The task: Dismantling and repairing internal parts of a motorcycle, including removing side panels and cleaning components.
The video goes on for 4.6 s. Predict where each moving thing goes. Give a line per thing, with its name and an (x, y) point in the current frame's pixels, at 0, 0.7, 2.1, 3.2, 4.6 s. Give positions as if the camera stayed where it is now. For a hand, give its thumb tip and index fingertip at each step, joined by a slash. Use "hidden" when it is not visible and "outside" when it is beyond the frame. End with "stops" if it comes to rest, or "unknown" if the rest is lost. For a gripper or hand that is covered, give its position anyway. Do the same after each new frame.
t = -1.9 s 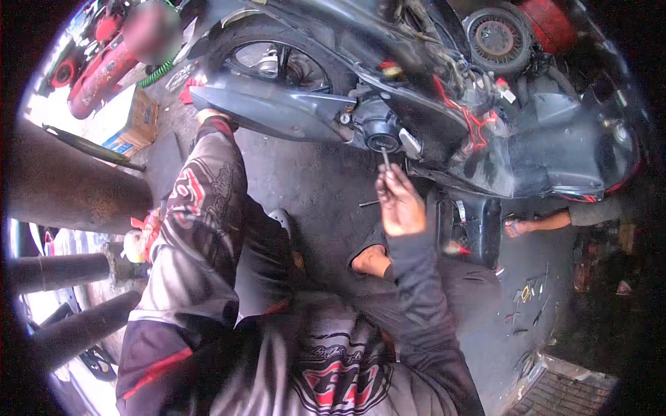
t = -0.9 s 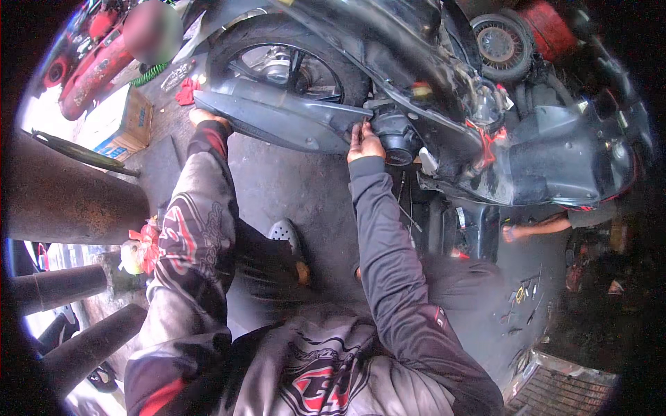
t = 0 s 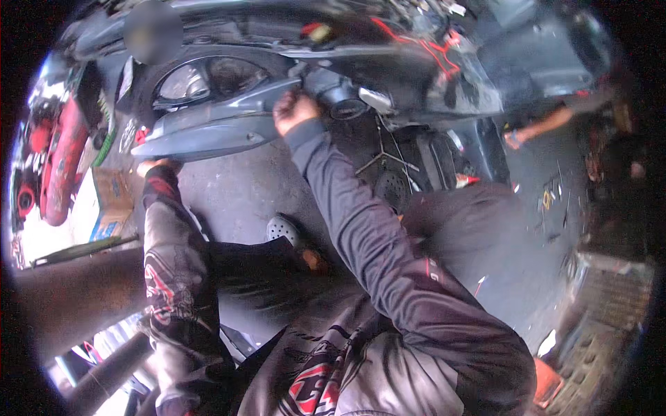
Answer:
Y-shaped socket wrench: (383, 154) (383, 154) (383, 154) (346, 157) (324, 176)
left hand: (137, 154)/(146, 138) (137, 155)/(152, 141) (136, 151)/(153, 143) (306, 189)/(297, 184) (303, 132)/(311, 134)
right hand: (293, 95)/(289, 92) (298, 96)/(290, 95) (335, 149)/(334, 157) (359, 169)/(359, 164) (324, 178)/(326, 157)

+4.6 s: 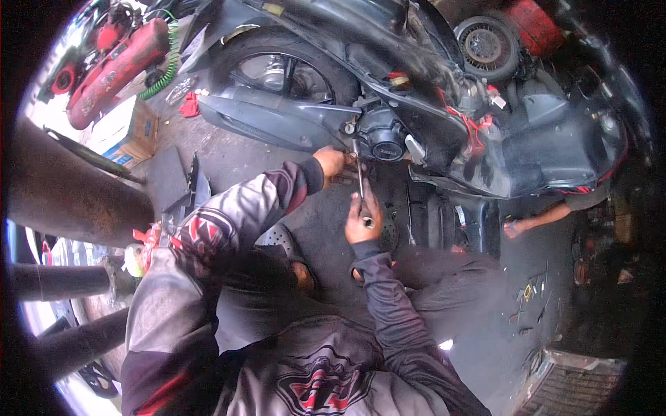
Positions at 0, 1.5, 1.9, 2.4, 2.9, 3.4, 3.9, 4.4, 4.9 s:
Y-shaped socket wrench: (362, 192) (346, 178) (377, 209) (351, 175) (359, 170) (358, 180) (336, 176) (345, 178) (353, 182)
left hand: (353, 155)/(358, 160) (363, 141)/(361, 146) (384, 200)/(386, 190) (357, 135)/(366, 140) (362, 136)/(370, 144) (368, 135)/(365, 143) (335, 163)/(337, 154) (354, 147)/(356, 145) (371, 138)/(373, 140)
right hand: (359, 196)/(367, 180) (352, 202)/(340, 201) (357, 205)/(353, 203) (350, 169)/(364, 153) (365, 163)/(355, 149) (364, 189)/(376, 187) (321, 193)/(334, 182) (323, 217)/(327, 214) (359, 187)/(348, 186)

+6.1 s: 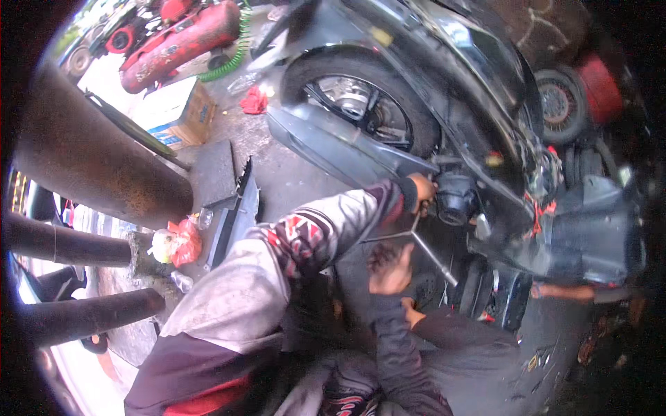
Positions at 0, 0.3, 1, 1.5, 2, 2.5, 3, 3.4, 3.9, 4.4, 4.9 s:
Y-shaped socket wrench: (412, 232) (429, 240) (406, 231) (408, 228) (403, 229) (402, 232) (405, 226) (408, 231) (405, 231) (404, 226) (415, 222)
left hand: (439, 203)/(432, 202) (428, 230)/(437, 216) (415, 208)/(420, 198) (418, 198)/(423, 191) (427, 190)/(427, 192) (433, 195)/(431, 198) (428, 183)/(429, 185) (426, 184)/(425, 187) (429, 182)/(430, 185) (429, 179)/(428, 182) (404, 185)/(417, 199)
right hand: (403, 250)/(399, 246) (421, 251)/(425, 245) (406, 239)/(400, 236) (400, 237)/(399, 231) (404, 237)/(393, 232) (397, 270)/(405, 266) (403, 254)/(403, 242) (404, 238)/(416, 232) (396, 243)/(414, 236) (391, 251)/(418, 244) (408, 212)/(414, 212)

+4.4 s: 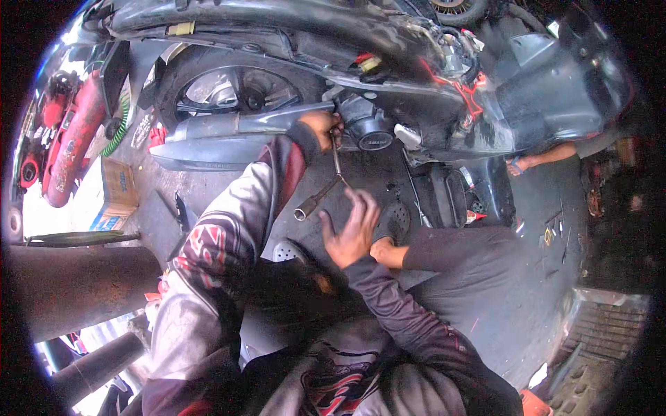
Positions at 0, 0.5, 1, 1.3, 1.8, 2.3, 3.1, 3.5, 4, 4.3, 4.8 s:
Y-shaped socket wrench: (339, 176) (343, 165) (357, 161) (347, 151) (345, 168) (330, 181) (327, 185) (348, 213) (347, 204) (335, 204) (335, 204)
left hand: (341, 117)/(341, 121) (318, 137)/(338, 143) (344, 183)/(357, 207) (347, 182)/(358, 209) (329, 181)/(332, 211) (326, 186)/(314, 217) (323, 210)/(314, 225) (339, 255)/(338, 249) (339, 273)/(338, 261) (299, 259)/(287, 243) (308, 209)/(301, 199)
right hand: (328, 210)/(350, 189) (324, 163)/(335, 159) (348, 171)/(346, 149) (321, 193)/(338, 184) (356, 191)/(359, 186) (363, 211)/(373, 196) (357, 219)/(372, 220) (366, 239)/(376, 232) (386, 216)/(387, 215) (408, 259)/(399, 239) (352, 231)/(341, 214)

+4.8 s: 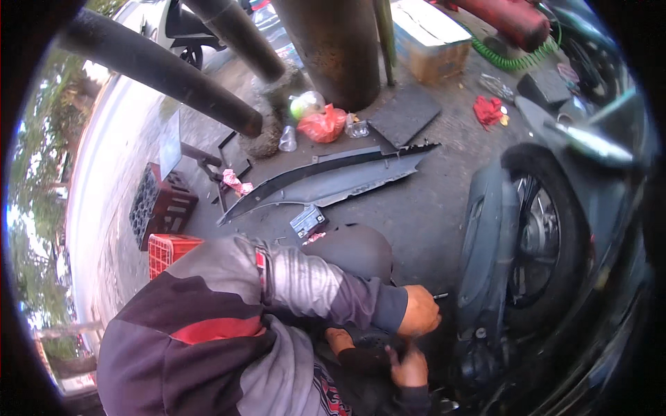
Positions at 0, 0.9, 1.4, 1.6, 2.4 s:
left hand: (418, 327)/(427, 318) (158, 227)/(155, 226) (183, 75)/(192, 87) outside/(239, 6) outside
right hand: (391, 349)/(406, 337) outside (530, 335)/(526, 322) (576, 52)/(567, 96) unknown

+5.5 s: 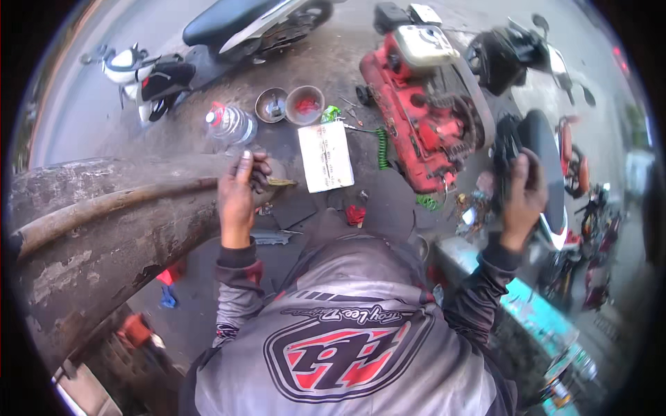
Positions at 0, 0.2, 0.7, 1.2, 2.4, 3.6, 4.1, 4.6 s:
left hand: (247, 154)/(262, 157) (250, 149)/(272, 146) (303, 123)/(312, 125) (323, 130)/(329, 132) (340, 107)/(340, 104) (281, 119)/(287, 119) (289, 93)/(293, 92) (292, 105)/(296, 102)
right hand: (524, 159)/(523, 150) (412, 88)/(413, 85) (350, 113)/(356, 115) (342, 116)/(343, 111) (340, 99)/(336, 95) (296, 115)/(298, 120) (296, 95)/(294, 99) (295, 106)/(293, 105)

